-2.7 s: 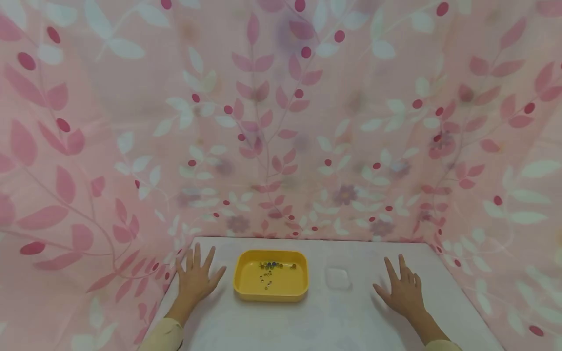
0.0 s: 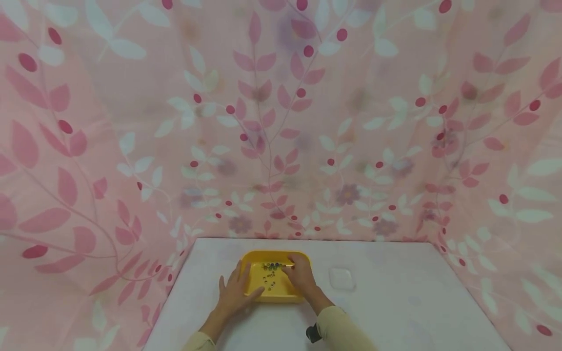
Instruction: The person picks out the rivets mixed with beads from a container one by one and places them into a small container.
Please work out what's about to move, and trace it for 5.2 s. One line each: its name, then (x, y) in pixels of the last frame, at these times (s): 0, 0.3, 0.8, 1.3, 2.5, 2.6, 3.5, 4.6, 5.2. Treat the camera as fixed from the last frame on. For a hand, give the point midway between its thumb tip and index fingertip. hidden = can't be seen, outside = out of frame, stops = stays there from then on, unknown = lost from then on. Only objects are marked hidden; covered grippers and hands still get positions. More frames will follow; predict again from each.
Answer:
right hand: (283, 265) (285, 266) (286, 268) (288, 274) (285, 279) (285, 279) (281, 277) (275, 270) (281, 265)

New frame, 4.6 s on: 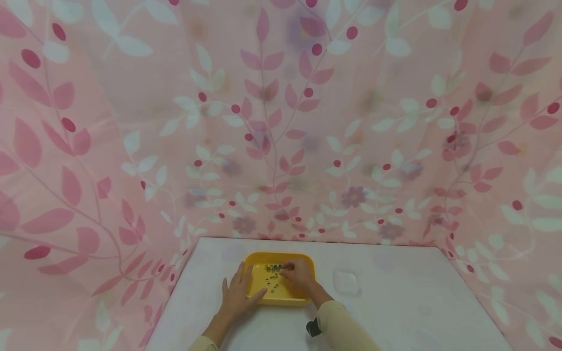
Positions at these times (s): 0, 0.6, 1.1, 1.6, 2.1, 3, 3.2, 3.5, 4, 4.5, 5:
small metal rivet: (279, 271) (285, 267) (299, 262) (319, 260) (336, 262) (349, 271) (349, 271) (347, 272) (346, 271) (346, 271) (348, 291)
right hand: (279, 272) (284, 267) (297, 262) (319, 259) (335, 261) (349, 269) (349, 270) (347, 271) (347, 270) (348, 269) (350, 263)

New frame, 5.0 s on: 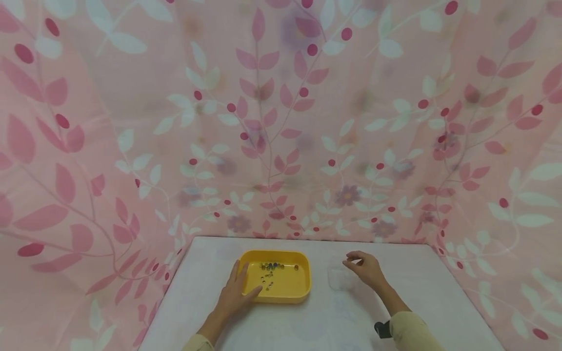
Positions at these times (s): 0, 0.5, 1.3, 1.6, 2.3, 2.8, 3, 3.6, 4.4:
right hand: (344, 261) (332, 255) (312, 260) (306, 261) (296, 264) (286, 265) (283, 266) (276, 268) (268, 276)

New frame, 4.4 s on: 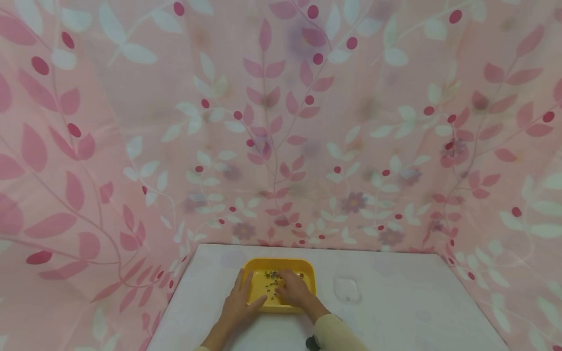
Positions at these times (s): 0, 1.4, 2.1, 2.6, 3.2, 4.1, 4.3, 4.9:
small metal rivet: hidden hidden hidden (277, 292) (278, 290) (280, 284) (280, 282) (281, 273)
right hand: (273, 284) (272, 290) (276, 294) (277, 294) (276, 291) (277, 287) (278, 284) (280, 274)

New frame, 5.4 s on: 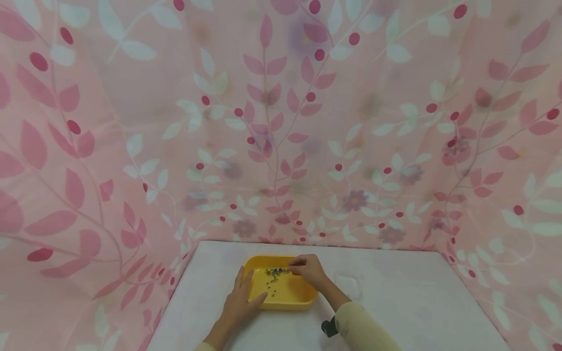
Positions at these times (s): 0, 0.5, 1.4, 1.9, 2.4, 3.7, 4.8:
small metal rivet: (288, 267) (299, 267) (318, 266) (328, 268) (338, 269) (355, 272) (353, 272)
right hand: (287, 268) (298, 268) (317, 267) (327, 268) (338, 269) (355, 273) (354, 273)

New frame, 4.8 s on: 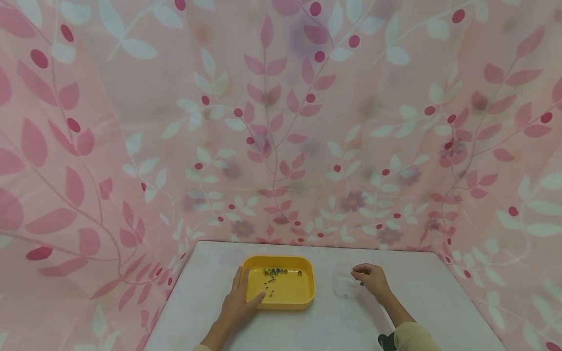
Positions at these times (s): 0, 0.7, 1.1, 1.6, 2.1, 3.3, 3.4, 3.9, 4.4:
small metal rivet: (351, 272) (350, 272) (350, 272) (350, 273) (346, 288) hidden hidden hidden hidden
right hand: (352, 273) (351, 273) (351, 273) (350, 273) (348, 274) (345, 268) (342, 264) (326, 262) (312, 265)

